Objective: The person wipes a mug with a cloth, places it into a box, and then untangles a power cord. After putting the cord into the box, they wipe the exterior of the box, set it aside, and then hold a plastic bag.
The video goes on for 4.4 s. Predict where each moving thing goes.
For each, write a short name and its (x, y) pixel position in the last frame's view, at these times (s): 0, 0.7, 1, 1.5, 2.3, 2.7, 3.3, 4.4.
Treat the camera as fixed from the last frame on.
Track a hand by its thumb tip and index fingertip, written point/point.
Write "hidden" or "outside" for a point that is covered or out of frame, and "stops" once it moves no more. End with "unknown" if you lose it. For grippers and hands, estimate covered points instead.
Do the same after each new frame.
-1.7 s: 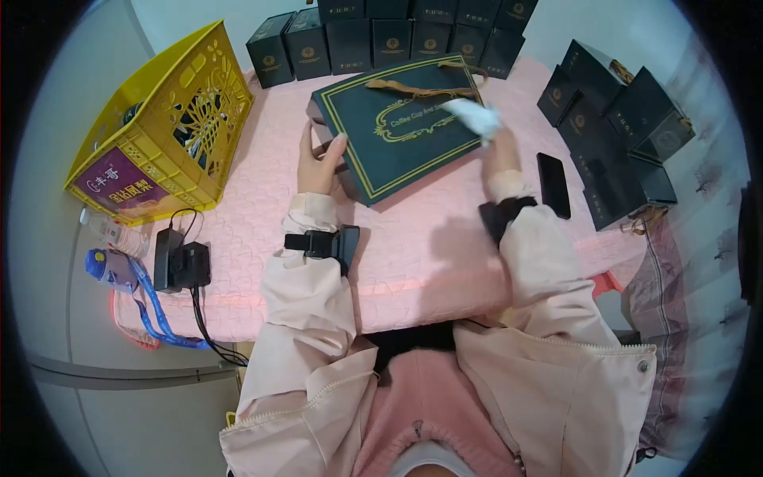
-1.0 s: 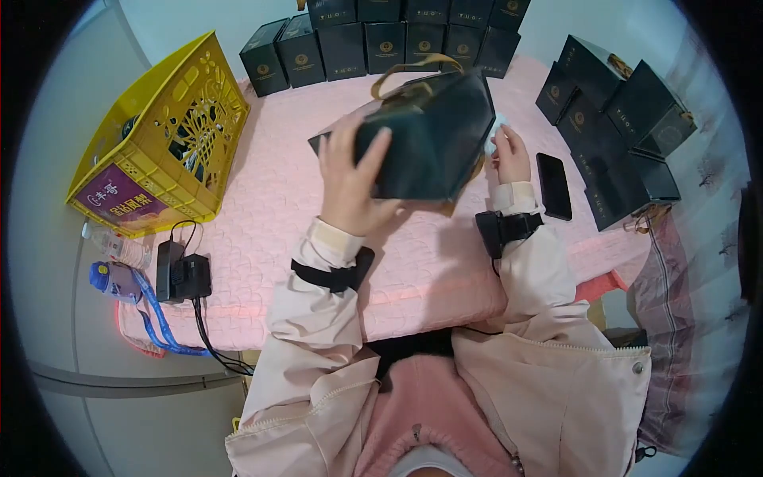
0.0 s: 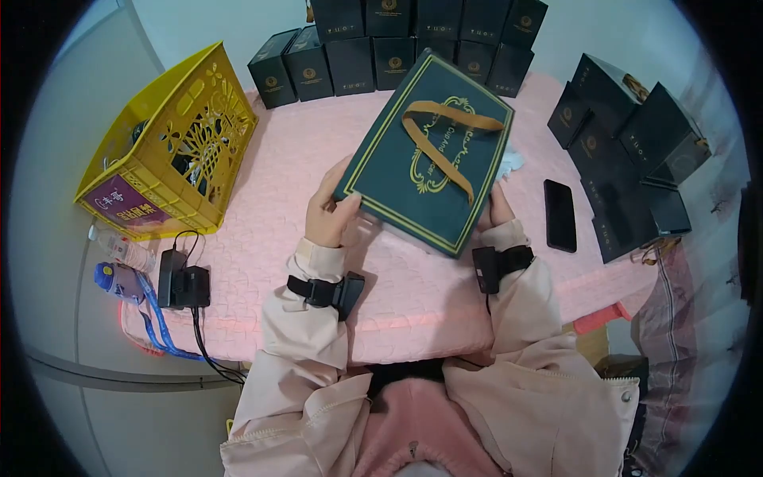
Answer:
green gift box sleeve with ribbon handles: (424, 153) (390, 140) (387, 135) (399, 198) (349, 206) (348, 193) (352, 118) (360, 112)
dark green box tray with foam insert: hidden (464, 186) (469, 180) (476, 189) (456, 196) (459, 186) (444, 152) (454, 154)
clear plastic bag with white label: hidden hidden hidden hidden (440, 228) (435, 218) (396, 179) (409, 152)
left hand: (355, 192)/(358, 163) (287, 179)/(305, 170) (278, 174)/(305, 166) (278, 202)/(313, 178) (285, 194)/(296, 170) (260, 186)/(284, 170) (329, 180)/(343, 179) (323, 112)/(299, 107)
right hand: (479, 178)/(465, 173) (468, 183)/(468, 158) (478, 181)/(475, 154) (473, 187)/(454, 179) (502, 188)/(478, 185) (513, 179)/(491, 180) (493, 177)/(493, 154) (503, 176)/(492, 167)

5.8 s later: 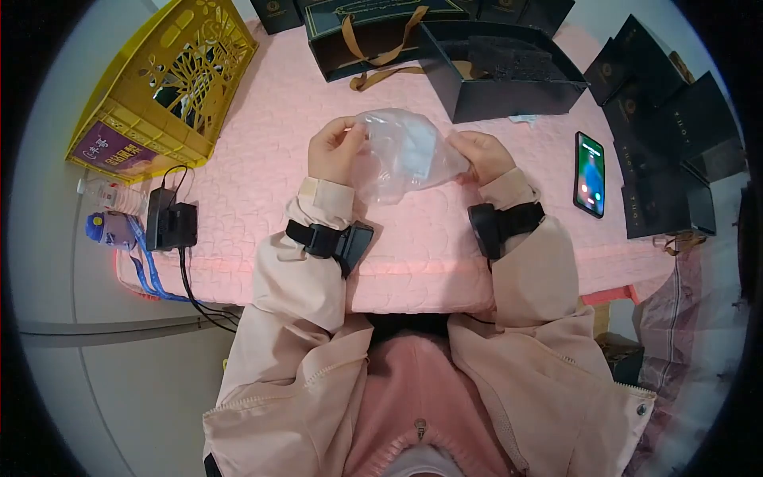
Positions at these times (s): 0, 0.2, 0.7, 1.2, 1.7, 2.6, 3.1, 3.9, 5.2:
clear plastic bag with white label: (403, 153) (406, 162) (419, 119) (414, 125) (414, 136) (430, 161) (432, 156) (424, 156) (429, 169)
left hand: (362, 127)/(368, 124) (366, 133)/(371, 131) (352, 125)/(356, 119) (378, 142)/(378, 139) (355, 147)/(363, 146) (356, 166)/(359, 164) (359, 164)/(365, 161) (367, 143)/(378, 147) (362, 131)/(384, 148)
right hand: (451, 138)/(440, 149) (438, 144)/(430, 154) (468, 125)/(463, 121) (458, 131)/(455, 121) (464, 124)/(456, 122) (518, 141)/(531, 151) (542, 143)/(553, 154) (465, 139)/(466, 137) (471, 128)/(468, 125)

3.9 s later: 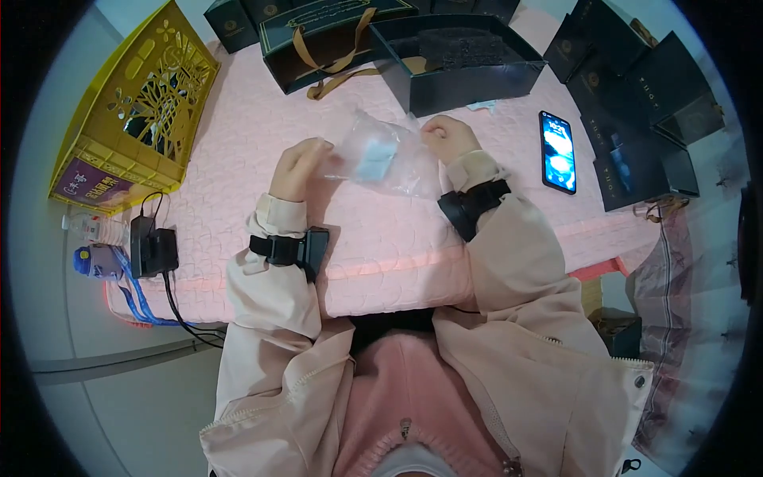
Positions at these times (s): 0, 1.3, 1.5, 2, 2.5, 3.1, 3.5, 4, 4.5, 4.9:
clear plastic bag with white label: (381, 155) (387, 167) (384, 171) (382, 153) (376, 157) (385, 139) (380, 148) (383, 148) (374, 174) (381, 170)
left hand: (321, 150)/(332, 152) (315, 139)/(338, 153) (330, 144)/(349, 151) (314, 141)/(334, 129) (306, 136)/(324, 120) (334, 149)/(339, 126) (323, 150)/(329, 125) (317, 153)/(326, 115) (313, 143)/(326, 139) (323, 146)/(336, 142)
right hand: (423, 133)/(425, 131) (426, 121)/(423, 119) (417, 128)/(416, 124) (447, 105)/(438, 106) (443, 103)/(431, 108) (436, 114)/(430, 119) (444, 109)/(438, 112) (443, 112)/(435, 119) (427, 129)/(425, 136) (434, 112)/(427, 128)

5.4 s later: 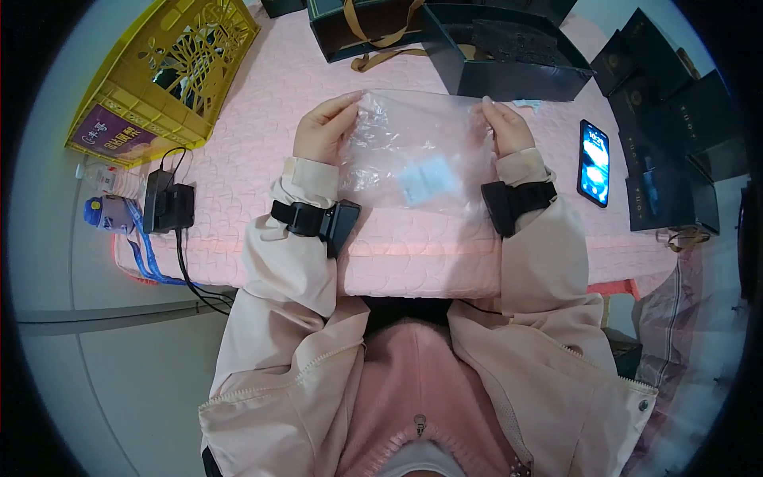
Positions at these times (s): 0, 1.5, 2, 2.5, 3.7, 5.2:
clear plastic bag with white label: (417, 153) (421, 114) (420, 114) (394, 117) (453, 124) (427, 138)
left hand: (353, 108)/(358, 96) (352, 93)/(366, 97) (355, 106)/(365, 102) (311, 98)/(330, 78) (357, 109)/(357, 75) (378, 128)/(394, 123)
right hand: (482, 102)/(473, 113) (490, 98)/(479, 104) (491, 98)/(482, 100) (452, 125)/(466, 81) (473, 124)/(452, 119) (510, 98)/(498, 91)

